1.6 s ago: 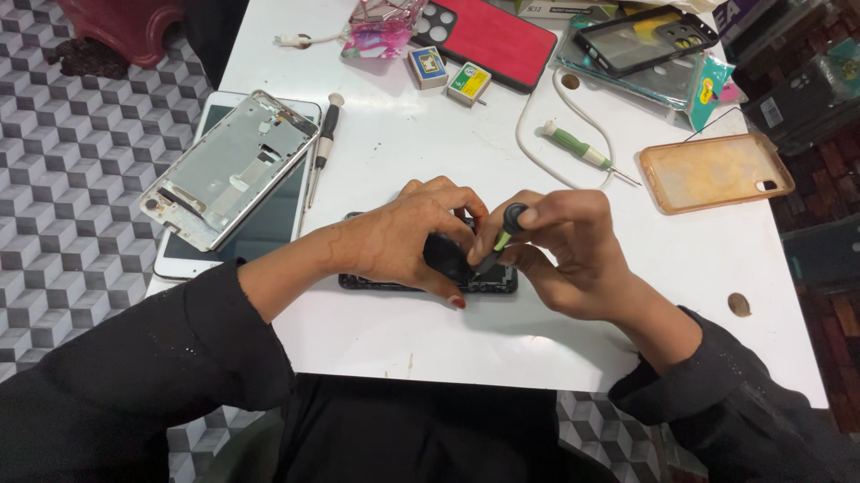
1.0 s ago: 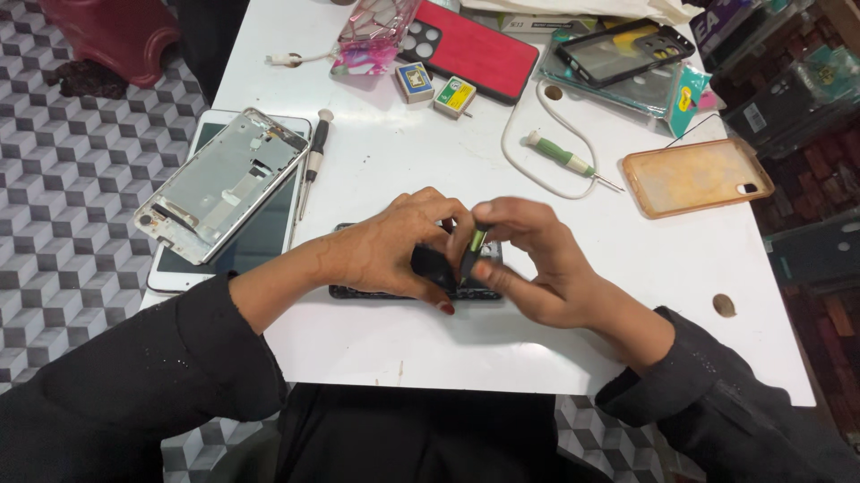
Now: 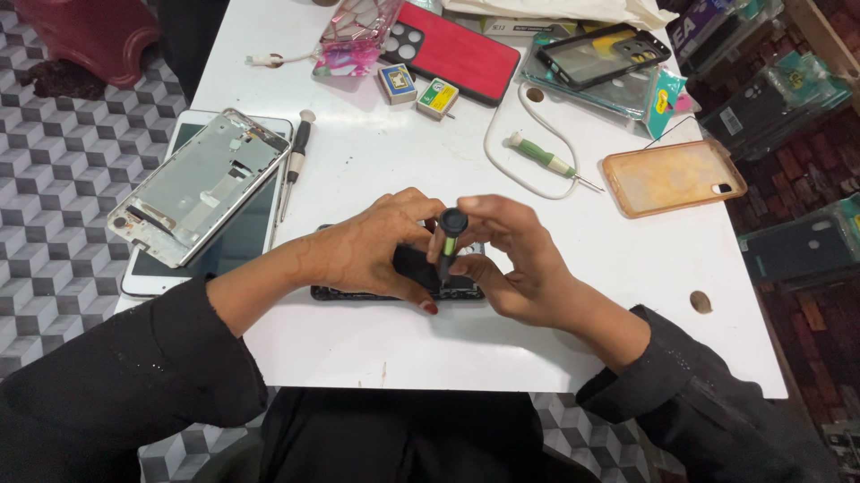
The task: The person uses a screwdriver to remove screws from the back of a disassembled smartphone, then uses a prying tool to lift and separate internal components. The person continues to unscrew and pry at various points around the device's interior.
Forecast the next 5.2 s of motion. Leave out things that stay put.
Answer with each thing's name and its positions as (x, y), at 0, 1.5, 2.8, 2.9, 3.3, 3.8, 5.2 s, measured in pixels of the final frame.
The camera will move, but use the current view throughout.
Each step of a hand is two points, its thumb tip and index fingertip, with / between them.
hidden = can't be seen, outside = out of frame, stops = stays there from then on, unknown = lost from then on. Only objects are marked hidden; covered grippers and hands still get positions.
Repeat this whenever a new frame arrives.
black and lime-green screwdriver: (447, 251) (453, 255) (462, 232) (463, 231) (462, 233) (455, 252) (461, 246)
left hand: (426, 319)/(427, 278) (431, 313)/(459, 258) (403, 264)/(429, 268) (398, 268)/(430, 270) (405, 280)/(428, 276) (416, 316)/(432, 279) (422, 317)/(435, 261)
right hand: (454, 264)/(463, 205) (459, 269)/(461, 233) (461, 263)/(479, 184) (462, 261)/(483, 183) (464, 264)/(479, 188) (453, 280)/(469, 232) (468, 269)/(485, 220)

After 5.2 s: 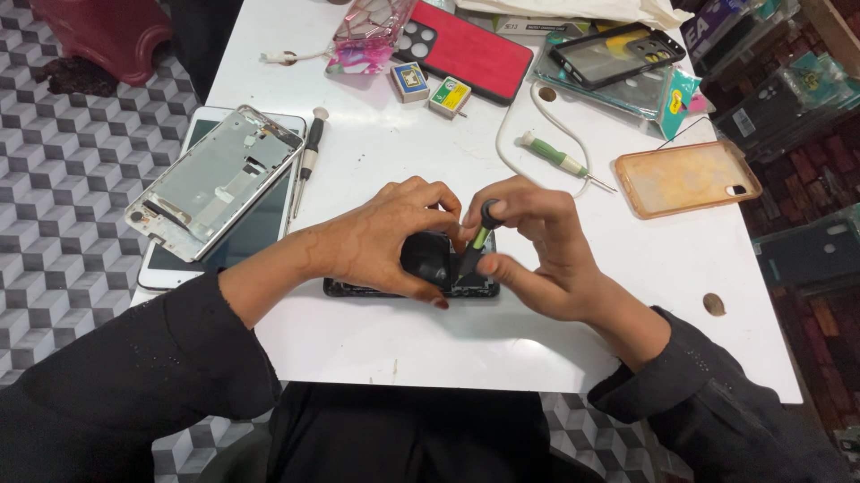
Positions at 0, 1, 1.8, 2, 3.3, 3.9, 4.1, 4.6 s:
left hand: (436, 315)/(449, 259) (440, 319)/(445, 282) (440, 320)/(443, 284) (441, 320)/(444, 283) (439, 315)/(442, 289) (431, 315)/(447, 272) (429, 307)/(445, 257) (451, 315)/(455, 273)
right hand: (483, 267)/(502, 217) (487, 259)/(500, 218) (489, 259)/(501, 215) (488, 260)/(501, 213) (489, 255)/(513, 208) (483, 263)/(499, 212) (467, 282)/(495, 230) (464, 278)/(479, 231)

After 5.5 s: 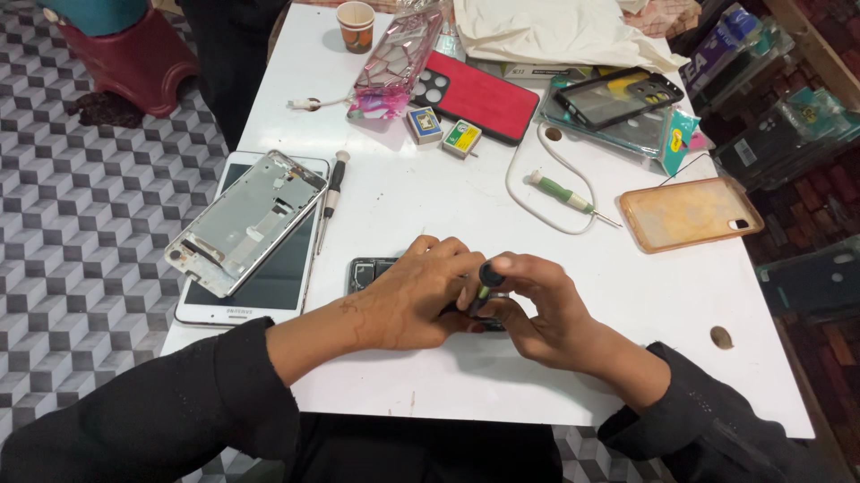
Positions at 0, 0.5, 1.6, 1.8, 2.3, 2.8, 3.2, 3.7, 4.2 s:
black and lime-green screwdriver: (482, 293) (488, 289) (498, 279) (498, 280) (483, 300) stops
left hand: (469, 332)/(472, 304) (481, 336)/(476, 309) (446, 329)/(458, 302) (445, 327)/(457, 300) (444, 364)/(451, 317) (468, 355)/(469, 315) (480, 350)/(462, 318) stops
right hand: (485, 310)/(493, 266) (486, 307)/(497, 257) (494, 295)/(520, 243) (495, 295)/(517, 246) (480, 314)/(494, 283) (483, 313)/(494, 283) (480, 332)/(501, 281) (485, 312)/(493, 273) (485, 310)/(494, 272)

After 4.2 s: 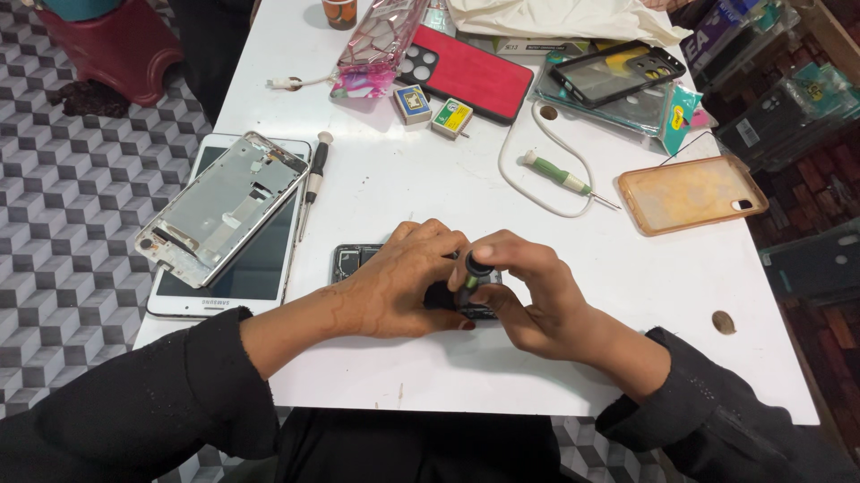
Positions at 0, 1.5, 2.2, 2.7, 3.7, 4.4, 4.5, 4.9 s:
opened black smartphone: (417, 280) (418, 286) (416, 287) (417, 286) (407, 314) (411, 322) (420, 310) (437, 299)
black and lime-green screwdriver: (470, 283) (472, 284) (485, 270) (484, 270) (560, 222) (526, 229) (529, 224) (543, 190)
left hand: (465, 337)/(453, 308) (454, 349)/(450, 304) (446, 357)/(452, 300) (447, 355)/(453, 302) (458, 331)/(470, 250) (456, 272)/(409, 225) (446, 255)/(385, 226) (413, 357)/(471, 263)
right hand: (474, 295)/(481, 255) (466, 303)/(479, 261) (486, 280)/(507, 238) (489, 282)/(507, 241) (530, 231)/(613, 205) (495, 239)/(558, 197) (497, 234)/(564, 189) (521, 196)/(586, 152)

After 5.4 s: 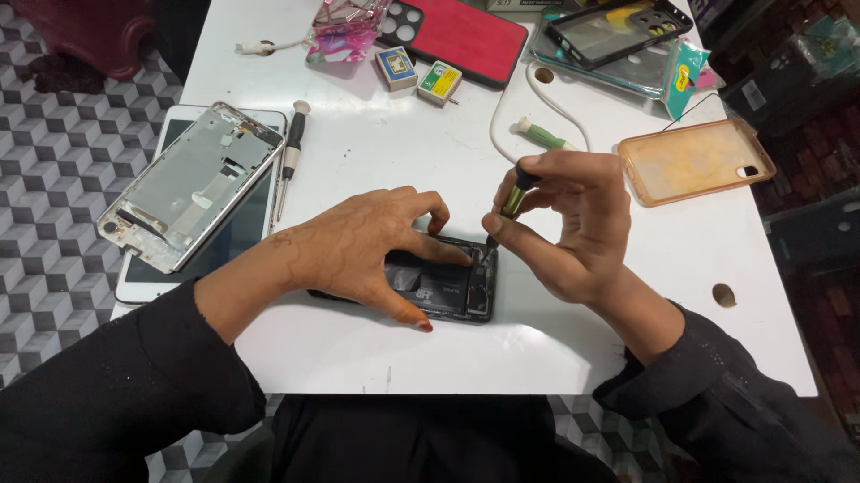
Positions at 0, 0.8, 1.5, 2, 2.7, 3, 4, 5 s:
black and lime-green screwdriver: (508, 209) (503, 205) (502, 203) (499, 203) (493, 206) (504, 194) (487, 204) (485, 205)
left hand: (420, 336)/(460, 271) (429, 335)/(461, 264) (428, 333)/(458, 257) (428, 334)/(460, 259) (428, 332)/(461, 262) (440, 329)/(469, 258) (460, 262)/(471, 237) (471, 255)/(474, 241)
right hand: (492, 218)/(535, 165) (487, 212)/(528, 165) (490, 211)/(529, 165) (485, 214)/(523, 166) (481, 237)/(510, 163) (504, 228)/(526, 141) (479, 231)/(514, 149) (476, 227)/(496, 167)

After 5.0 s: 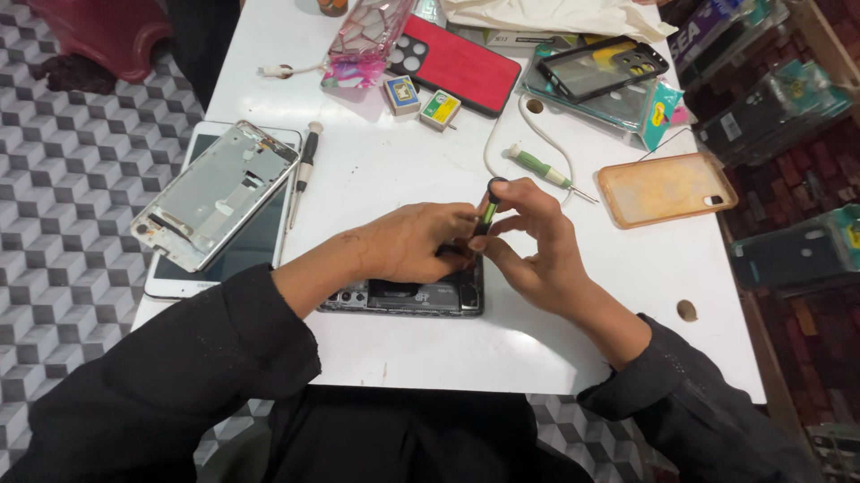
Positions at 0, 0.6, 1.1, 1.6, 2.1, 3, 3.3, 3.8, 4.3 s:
left hand: (470, 264)/(473, 251) (454, 323)/(456, 254) (458, 324)/(484, 241) (455, 327)/(477, 239) (454, 292)/(450, 248) (456, 300)/(461, 256) (455, 302)/(460, 257) (464, 292)/(463, 244) (459, 281)/(459, 247)
right hand: (477, 238)/(498, 186) (475, 246)/(500, 201) (479, 240)/(503, 185) (481, 241)/(513, 181) (486, 244)/(500, 201) (490, 236)/(512, 170) (473, 243)/(517, 171) (478, 249)/(513, 173) (490, 241)/(523, 186)

